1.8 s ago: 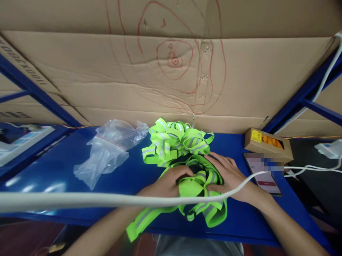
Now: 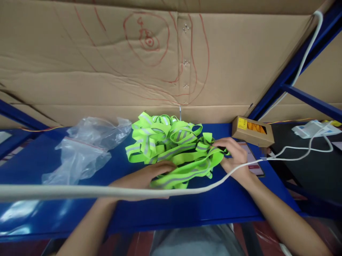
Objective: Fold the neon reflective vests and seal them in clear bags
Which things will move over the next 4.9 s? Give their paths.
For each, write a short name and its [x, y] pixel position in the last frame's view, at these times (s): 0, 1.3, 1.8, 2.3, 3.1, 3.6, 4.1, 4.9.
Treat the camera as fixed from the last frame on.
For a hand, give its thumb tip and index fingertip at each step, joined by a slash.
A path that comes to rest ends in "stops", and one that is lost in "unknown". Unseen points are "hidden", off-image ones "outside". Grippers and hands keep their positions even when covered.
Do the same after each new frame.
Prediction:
neon reflective strap vest: [187, 169] [191, 171] [195, 172] [174, 152] [174, 158] [169, 145] [177, 154] [181, 159]
left hand: [170, 193]/[180, 175] [186, 143]/[190, 137] [197, 156]/[197, 140] [162, 104]/[161, 106] [183, 136]/[185, 129] [163, 120]/[168, 108] unknown
right hand: [217, 151]/[212, 148] [210, 155]/[203, 149] [212, 153]/[205, 143] [210, 179]/[206, 152] [191, 135]/[184, 134] [195, 122]/[187, 115] [208, 119]/[208, 129] [199, 110]/[200, 119]

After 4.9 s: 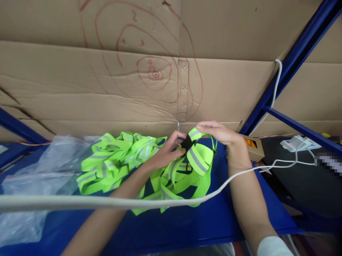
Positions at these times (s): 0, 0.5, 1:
left hand: [187, 150]/[186, 141] [185, 148]/[181, 142] [181, 140]/[180, 133]
right hand: [194, 128]/[195, 135] [185, 146]/[183, 137] [193, 135]/[194, 132]

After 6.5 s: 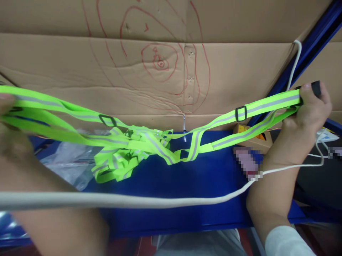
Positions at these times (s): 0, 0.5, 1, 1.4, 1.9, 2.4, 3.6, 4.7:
neon reflective strap vest: hidden hidden [172, 133] [171, 155] [170, 157] [173, 161] [155, 164] [165, 156]

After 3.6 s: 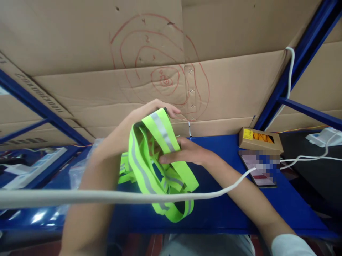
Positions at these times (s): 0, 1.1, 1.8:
neon reflective strap vest: [160, 164] [171, 158] [173, 159]
right hand: [158, 164]/[152, 153] [166, 139]/[165, 146] [172, 144]/[174, 157]

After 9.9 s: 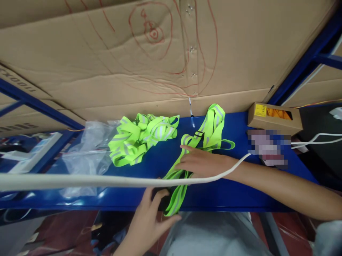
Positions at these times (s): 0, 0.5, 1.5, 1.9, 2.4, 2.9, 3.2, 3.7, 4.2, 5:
neon reflective strap vest: [195, 155] [200, 162] [196, 156] [203, 165] [205, 166] [208, 165] [209, 166] [210, 162] [209, 163] [206, 164]
left hand: [175, 215]/[168, 195] [173, 206]/[178, 193] [173, 200]/[184, 196] [185, 216]/[196, 207] [178, 166]/[176, 154] [203, 158]/[199, 141] [182, 197]/[184, 174] [192, 215]/[201, 202] [193, 203]/[196, 196] [193, 220]/[195, 192]
right hand: [188, 179]/[176, 169] [194, 180]/[195, 176] [189, 158]/[184, 160] [214, 206]/[206, 178] [217, 193]/[217, 168] [218, 144]/[221, 133] [238, 202]/[233, 175] [218, 227]/[208, 206] [216, 203]/[209, 199] [215, 221]/[212, 200]

